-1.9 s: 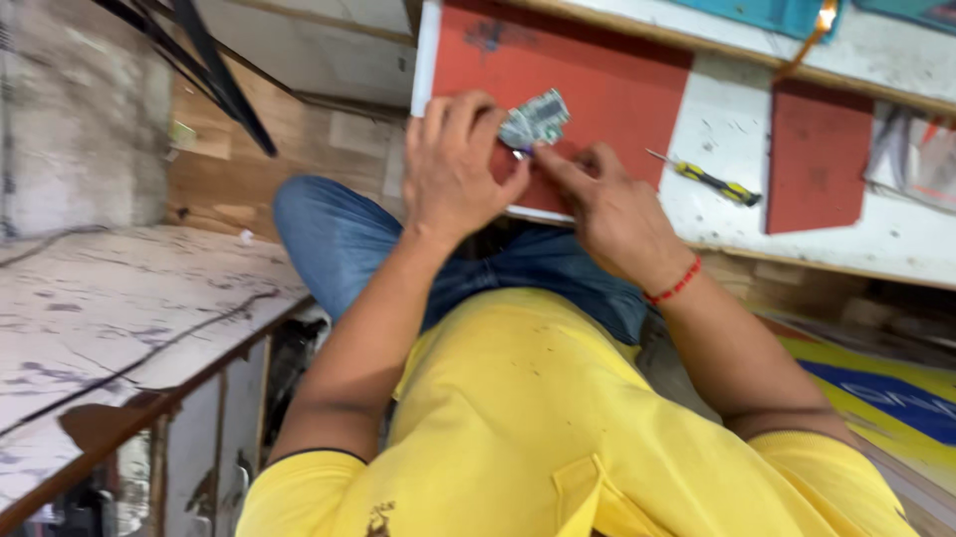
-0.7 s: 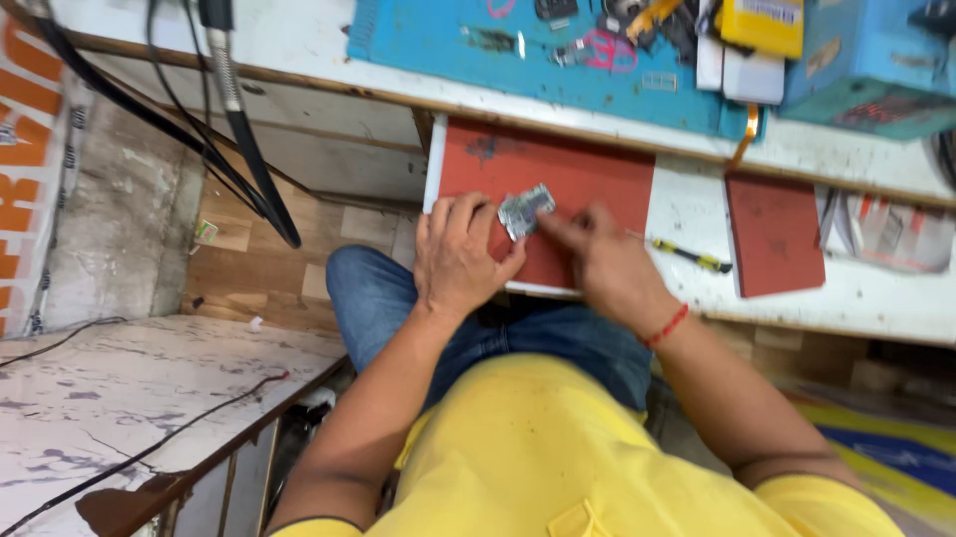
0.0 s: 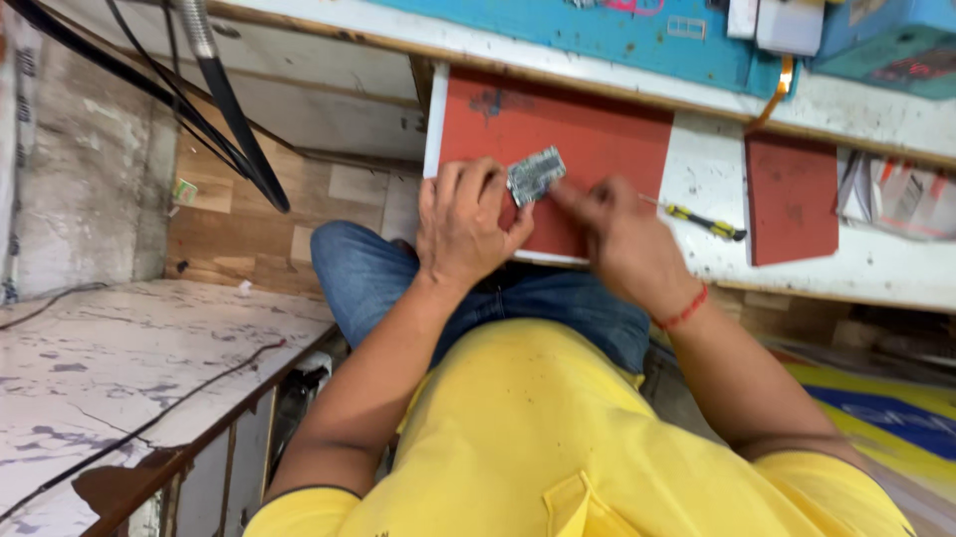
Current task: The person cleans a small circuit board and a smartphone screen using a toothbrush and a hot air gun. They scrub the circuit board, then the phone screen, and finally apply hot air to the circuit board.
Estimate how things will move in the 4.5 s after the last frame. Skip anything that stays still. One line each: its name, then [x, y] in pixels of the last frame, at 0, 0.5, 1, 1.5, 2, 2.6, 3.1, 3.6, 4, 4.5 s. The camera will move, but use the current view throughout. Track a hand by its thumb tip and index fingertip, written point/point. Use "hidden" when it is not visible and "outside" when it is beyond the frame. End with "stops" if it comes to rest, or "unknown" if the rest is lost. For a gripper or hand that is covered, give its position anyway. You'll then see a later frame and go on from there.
small green circuit board: [535, 176] [531, 179] [531, 179] [531, 179] [531, 179] [505, 179] [511, 175] [520, 172] stops
purple and teal toothbrush: [600, 181] [654, 161] [665, 164] [640, 151] stops
black hot air gun with hose: outside outside outside [527, 216] [401, 221] [397, 251] [409, 235] [422, 239] stops
left hand: [528, 200]/[504, 165] [365, 71]/[300, 22] outside [502, 329]/[444, 298] [446, 178]/[448, 177] [430, 197]/[423, 188] [454, 192]/[443, 180] [466, 200]/[455, 186] [472, 206]/[454, 191] [472, 207]/[455, 186]
right hand: [591, 215]/[559, 172] [652, 193]/[668, 166] [654, 192]/[683, 159] [541, 238]/[575, 202] [574, 183]/[551, 137] [542, 179]/[524, 144] [544, 178]/[529, 144] stops

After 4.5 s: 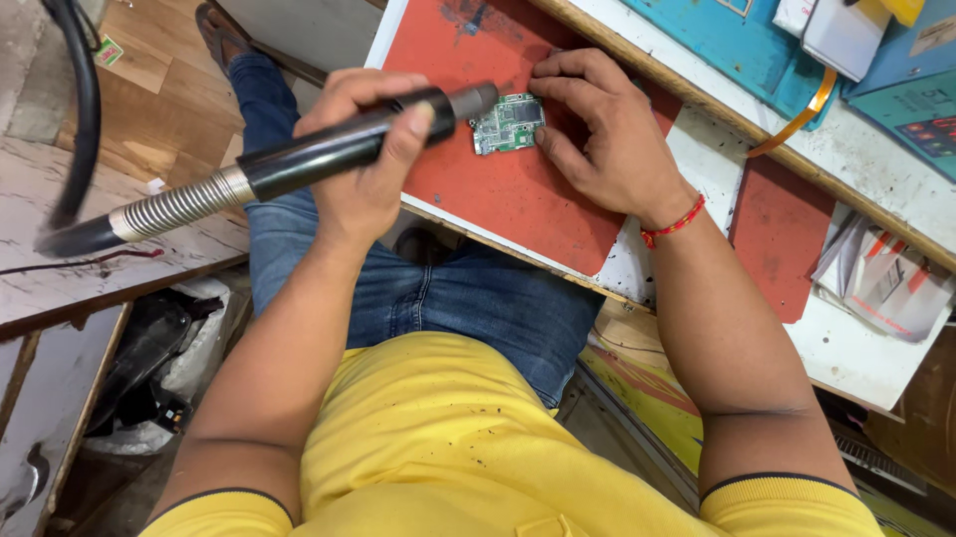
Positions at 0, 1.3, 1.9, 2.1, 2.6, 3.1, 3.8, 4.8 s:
black hot air gun with hose: [347, 146] [355, 149] [371, 155] [358, 142] [368, 166] [346, 170] [341, 161] [332, 147]
left hand: [434, 130]/[421, 100] [441, 116]/[422, 95] [458, 137]/[433, 98] [451, 130]/[427, 95] [451, 143]/[427, 109] [425, 129]/[408, 104] [420, 125]/[408, 107] [420, 117]/[406, 99]

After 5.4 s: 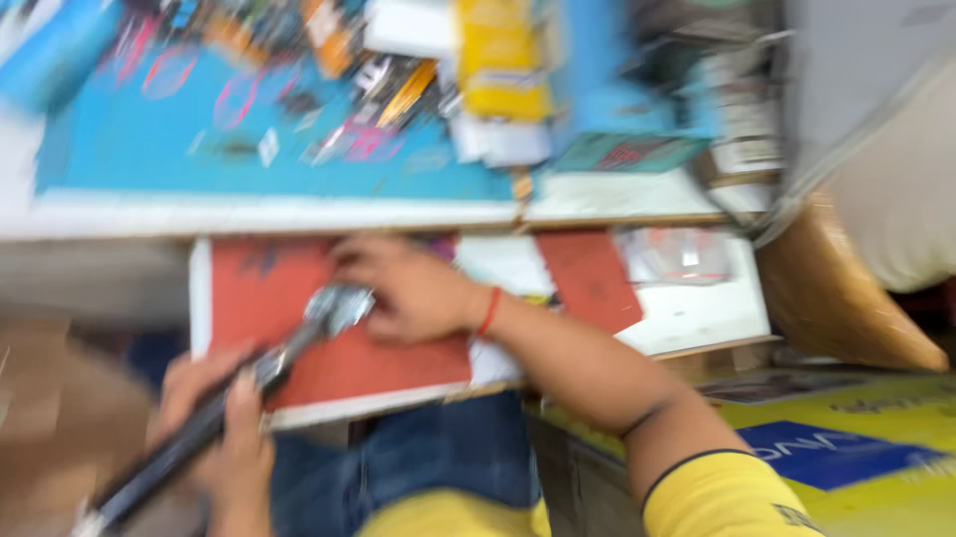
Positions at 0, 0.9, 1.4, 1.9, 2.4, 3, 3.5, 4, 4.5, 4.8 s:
small green circuit board: [341, 307] [344, 274] [349, 269] [350, 277] [337, 276] [340, 278] [335, 280] stops
black hot air gun with hose: [194, 430] [173, 382] [190, 378] [204, 373] [220, 380] [210, 371] [203, 373] [209, 370] [215, 367] [237, 375]
left hand: [245, 380]/[242, 368] [226, 337]/[219, 325] [250, 330]/[231, 314] [271, 325]/[245, 307] [285, 336]/[253, 318] [281, 326]/[252, 312] [270, 325]/[247, 310] [270, 324]/[251, 311] [273, 321]/[250, 309] [293, 329]/[264, 314]
right hand: [372, 322]/[327, 280] [383, 287]/[345, 248] [381, 283]/[345, 238] [384, 273]/[347, 242] [377, 277]/[347, 247] [376, 272]/[347, 246] [375, 271]/[340, 247] [376, 271]/[344, 247] [374, 272]/[344, 244] [369, 275]/[338, 247]

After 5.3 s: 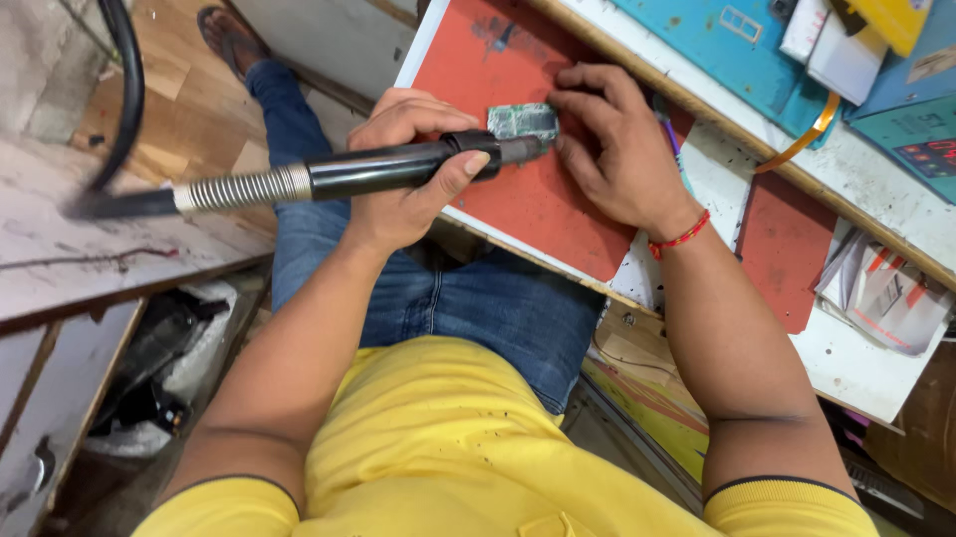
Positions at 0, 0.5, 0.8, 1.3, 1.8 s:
black hot air gun with hose: [400, 167] [414, 168] [397, 154] [388, 151] [374, 154]
left hand: [480, 148]/[460, 121] [487, 148]/[465, 122] [480, 137]/[456, 114] [469, 130]/[446, 111] [460, 127]/[440, 106]

